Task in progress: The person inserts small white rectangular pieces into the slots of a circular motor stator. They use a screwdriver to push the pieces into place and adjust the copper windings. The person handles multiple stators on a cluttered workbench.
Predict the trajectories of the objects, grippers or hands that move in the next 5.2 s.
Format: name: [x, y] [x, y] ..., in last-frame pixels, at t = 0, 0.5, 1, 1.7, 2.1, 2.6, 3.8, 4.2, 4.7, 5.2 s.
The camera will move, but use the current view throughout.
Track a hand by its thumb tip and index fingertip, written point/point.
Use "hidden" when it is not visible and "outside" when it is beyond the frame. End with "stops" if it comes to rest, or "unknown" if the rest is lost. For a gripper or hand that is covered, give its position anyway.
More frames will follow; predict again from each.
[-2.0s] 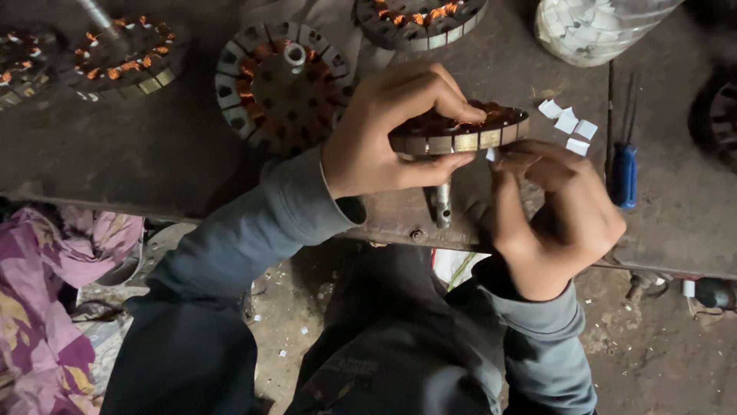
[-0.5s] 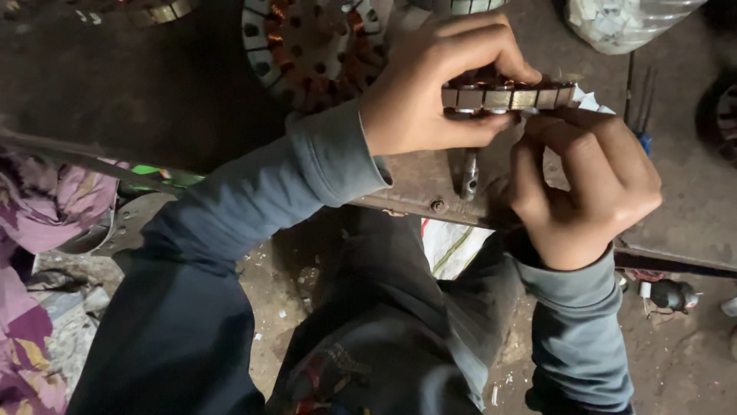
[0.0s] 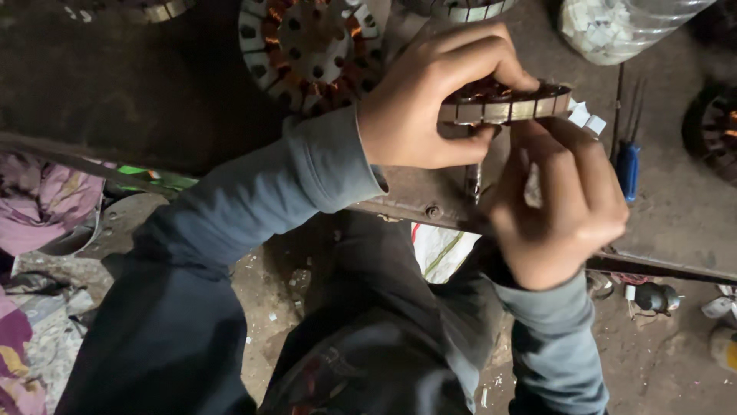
copper-wound stator with shaft: [504, 105] [495, 112] [499, 118] [534, 122] [575, 117] [566, 110] [531, 98] [535, 102] stops
blue-handled screwdriver: [629, 150] [629, 150] [629, 150] [646, 162] [655, 168] outside [656, 142] [701, 167] [711, 158] hidden
left hand: [485, 127]/[508, 92] [499, 163]/[505, 96] [496, 141]/[508, 93] [536, 140]/[569, 95] [548, 132]/[588, 90] [547, 136]/[586, 83] [540, 131]/[564, 87] [542, 127]/[561, 87] [542, 131]/[561, 91] [540, 127]/[557, 87]
right hand: [539, 153]/[530, 131] [534, 143]/[560, 127] [495, 139]/[538, 98] [676, 150]/[723, 131] [635, 170]/[679, 177] outside [691, 157]/[718, 165] outside outside outside

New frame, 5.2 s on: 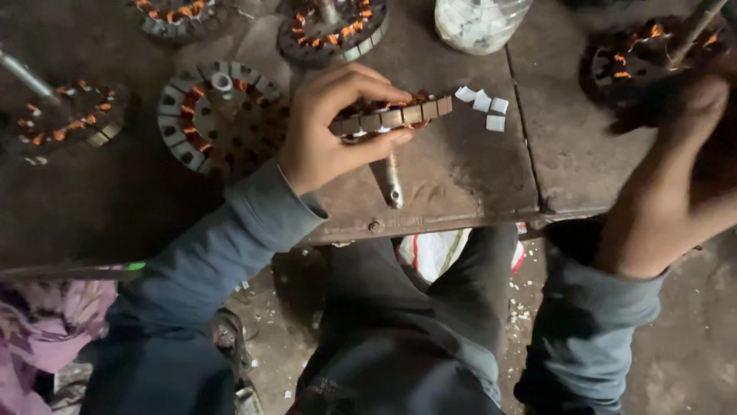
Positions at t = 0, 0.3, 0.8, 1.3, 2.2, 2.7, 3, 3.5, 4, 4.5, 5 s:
copper-wound stator with shaft: [391, 118] [393, 119] [381, 118] [381, 118] [381, 116] [384, 114] [379, 115] [379, 113] [376, 109] [374, 110] [384, 114]
small white rectangular piece: [499, 105] [499, 105] [490, 106] [470, 113] [421, 130] [412, 128] [410, 127] [396, 122] [389, 121] [382, 121] hidden
left hand: [406, 134]/[398, 100] [408, 139]/[400, 105] [398, 138]/[389, 99] [399, 140]/[392, 103] [394, 134]/[383, 105] [394, 131]/[385, 103] [392, 132]/[388, 98] [386, 128]/[388, 96] [381, 135]/[385, 93] [389, 141]/[379, 96] [395, 130]/[377, 93]
right hand: [662, 104]/[666, 87] [570, 131]/[573, 136] [503, 111]/[497, 96] [506, 110]/[493, 96] [441, 139]/[444, 137] [430, 139]/[432, 133] [425, 135]/[427, 134] [408, 144]/[394, 128] [407, 138]/[392, 124] [411, 143]/[399, 128] [388, 124]/[411, 87]

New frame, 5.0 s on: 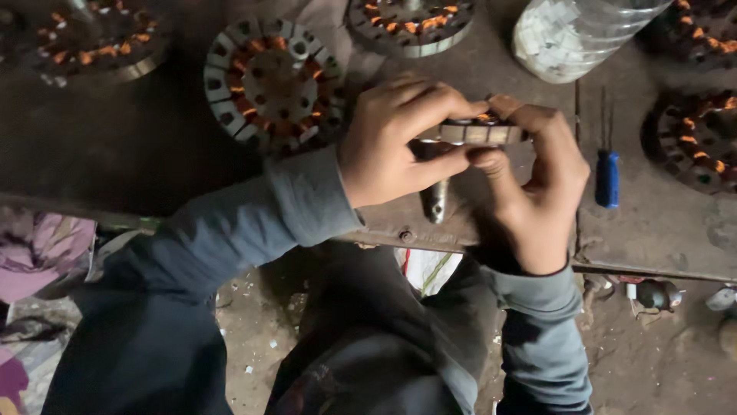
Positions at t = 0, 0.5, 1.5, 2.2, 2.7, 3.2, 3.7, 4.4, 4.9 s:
blue-handled screwdriver: [607, 161] [607, 161] [607, 196] [578, 157] [683, 171] [627, 159] [620, 165] [729, 163] [624, 146]
left hand: [473, 152]/[469, 110] [473, 151]/[479, 121] [470, 158]/[485, 116] [480, 155]/[483, 116] [475, 148]/[475, 113] stops
right hand: [469, 145]/[501, 111] [590, 159]/[618, 149] [667, 228]/[652, 219] [616, 156]/[646, 156] [711, 168]/[699, 164] [682, 145]/[698, 133] [623, 151]/[670, 126] [679, 193]/[704, 184] [606, 145]/[613, 131]

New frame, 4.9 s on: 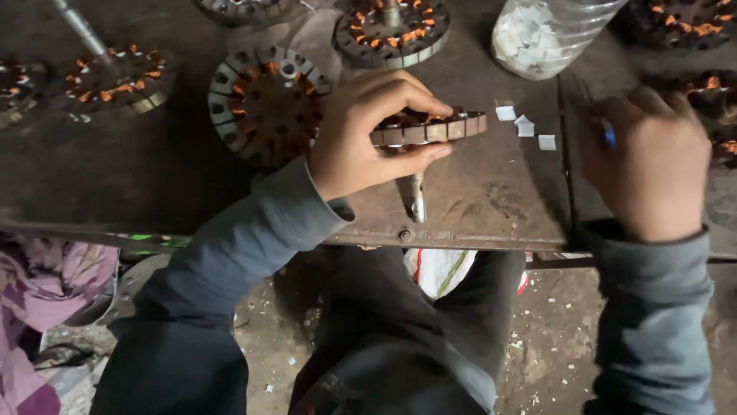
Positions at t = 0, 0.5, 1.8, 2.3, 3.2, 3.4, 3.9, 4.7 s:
copper-wound stator with shaft: [428, 129] [426, 133] [424, 134] [424, 133] [426, 128] [425, 128] [411, 127] [430, 139]
small white rectangular piece: hidden hidden [452, 150] [447, 147] [439, 145] [438, 144] [422, 143] hidden
left hand: [447, 152]/[439, 113] [443, 153]/[435, 116] [434, 154]/[430, 115] [432, 153]/[431, 117] [422, 156]/[427, 116] [425, 151]/[424, 115] [428, 157]/[405, 113] [420, 163]/[400, 112]
right hand: [586, 131]/[590, 118] [513, 115]/[516, 101] [469, 166]/[474, 161] [456, 166]/[461, 158] [446, 164]/[440, 147] [439, 170]/[444, 154] [418, 172]/[461, 90] [422, 153]/[447, 114]

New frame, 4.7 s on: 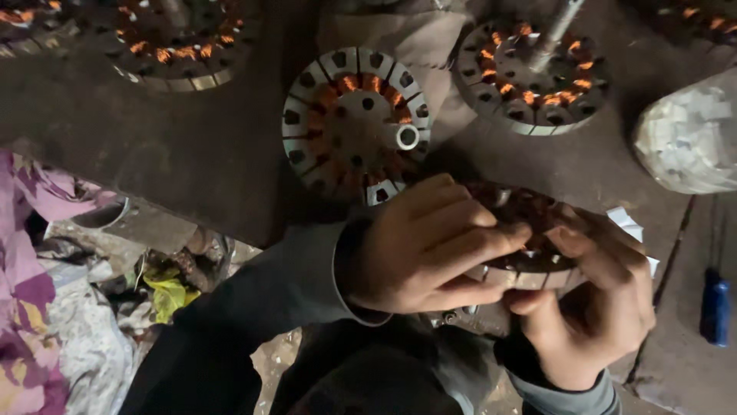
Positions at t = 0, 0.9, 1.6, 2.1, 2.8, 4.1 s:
copper-wound stator with shaft: [524, 240] [483, 271] [187, 193] [203, 82] outside outside
copper-wound stator with shaft: [179, 35] [179, 35] [179, 35] [179, 35] [253, 75] [615, 363]
left hand: [509, 284]/[521, 231] [451, 326]/[440, 273] [123, 206]/[183, 150] [226, 74]/[208, 40] [256, 93]/[250, 63] [613, 352]/[642, 287]
right hand: [518, 277]/[566, 236] [463, 385]/[534, 380] [176, 56]/[238, 70] unknown

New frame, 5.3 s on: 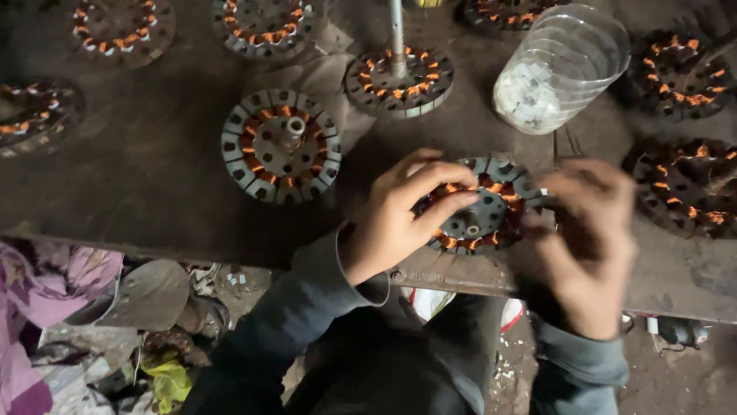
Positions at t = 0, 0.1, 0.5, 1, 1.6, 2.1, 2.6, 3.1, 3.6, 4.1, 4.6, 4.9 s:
copper-wound stator with shaft: [478, 204] [482, 202] [476, 232] [478, 236] [483, 235] [481, 236] [490, 240] [485, 237] [492, 230] [491, 227] [489, 218] [485, 231]
small white rectangular piece: hidden [545, 195] [545, 195] [545, 193] [555, 197] [581, 278] [509, 270] [483, 262] [481, 246] [482, 244] hidden hidden
left hand: [473, 195]/[470, 176] [469, 196]/[465, 180] [453, 238]/[451, 226] [452, 245]/[453, 234] [456, 248]/[460, 235] [454, 252]/[455, 239] [466, 261]/[468, 247] [468, 261]/[473, 250] [478, 258]/[474, 251] [480, 255]/[473, 249] [472, 246]/[459, 230] [475, 245]/[470, 213]
right hand: [542, 221]/[552, 190] [580, 218]/[595, 191] [548, 208]/[561, 194] [557, 198]/[554, 178] [571, 204]/[571, 184] [577, 284]/[601, 303] [526, 288]/[532, 282] [515, 277]/[509, 264] [514, 263]/[507, 262] [523, 262]/[510, 258] [519, 250]/[505, 238] [533, 261]/[512, 239]

